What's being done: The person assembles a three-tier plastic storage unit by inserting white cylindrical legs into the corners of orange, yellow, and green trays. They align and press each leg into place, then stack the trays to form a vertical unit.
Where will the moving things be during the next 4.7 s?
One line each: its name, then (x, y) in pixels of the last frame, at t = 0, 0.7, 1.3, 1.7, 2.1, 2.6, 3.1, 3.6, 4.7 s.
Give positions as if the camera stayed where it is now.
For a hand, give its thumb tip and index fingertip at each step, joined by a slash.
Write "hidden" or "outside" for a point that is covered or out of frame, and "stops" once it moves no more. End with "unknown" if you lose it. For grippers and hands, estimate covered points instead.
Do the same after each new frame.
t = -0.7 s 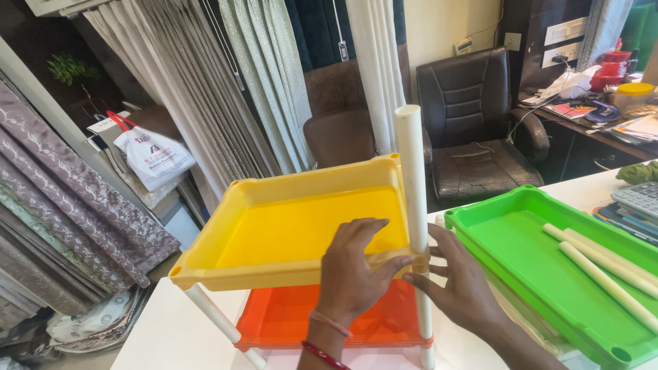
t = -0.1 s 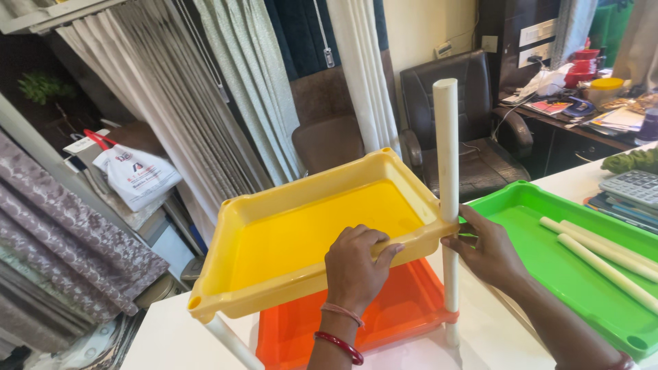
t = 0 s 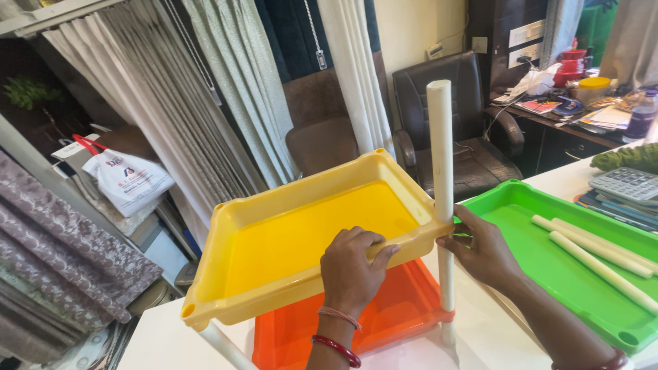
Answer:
white cylindrical plastic leg: (605, 273) (584, 266) (568, 261) (579, 208) (449, 255) (160, 264) (118, 254) (125, 257) (147, 263)
left hand: (396, 247)/(381, 246) (569, 296)/(554, 281) (573, 265)/(535, 251) (602, 243)/(561, 201) (471, 307)/(432, 254) (227, 273)/(183, 238) (178, 268)/(135, 232) (179, 272)/(140, 237) (180, 283)/(167, 262)
right hand: (439, 240)/(446, 207) (565, 284)/(574, 266) (572, 284)/(569, 268) (579, 271)/(579, 238) (454, 311)/(465, 275) (241, 292)/(228, 254) (188, 283)/(182, 249) (187, 289)/(181, 253) (195, 307)/(195, 284)

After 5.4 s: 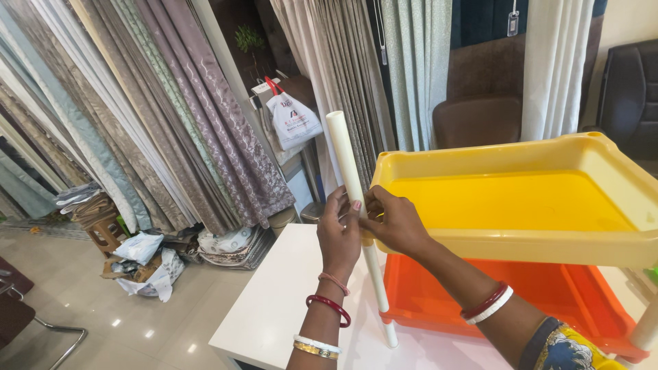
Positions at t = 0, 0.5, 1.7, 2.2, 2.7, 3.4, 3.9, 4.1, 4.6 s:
yellow and orange tray rack with white legs: (506, 228) (513, 235) (494, 245) stops
white cylindrical plastic leg: (350, 173) (369, 195) stops
white cylindrical plastic leg: hidden hidden outside outside outside (468, 63) (406, 79) (403, 112) (381, 131)
left hand: (359, 202)/(350, 185) (466, 246)/(454, 222) outside outside outside (485, 127)/(465, 99) (409, 53)/(389, 3) (402, 83)/(383, 40) (385, 113)/(361, 71)
right hand: (358, 220)/(367, 202) (454, 249)/(453, 231) outside outside outside (462, 142)/(464, 109) (405, 135)/(413, 109) (404, 159)/(409, 136) (382, 167)/(387, 144)

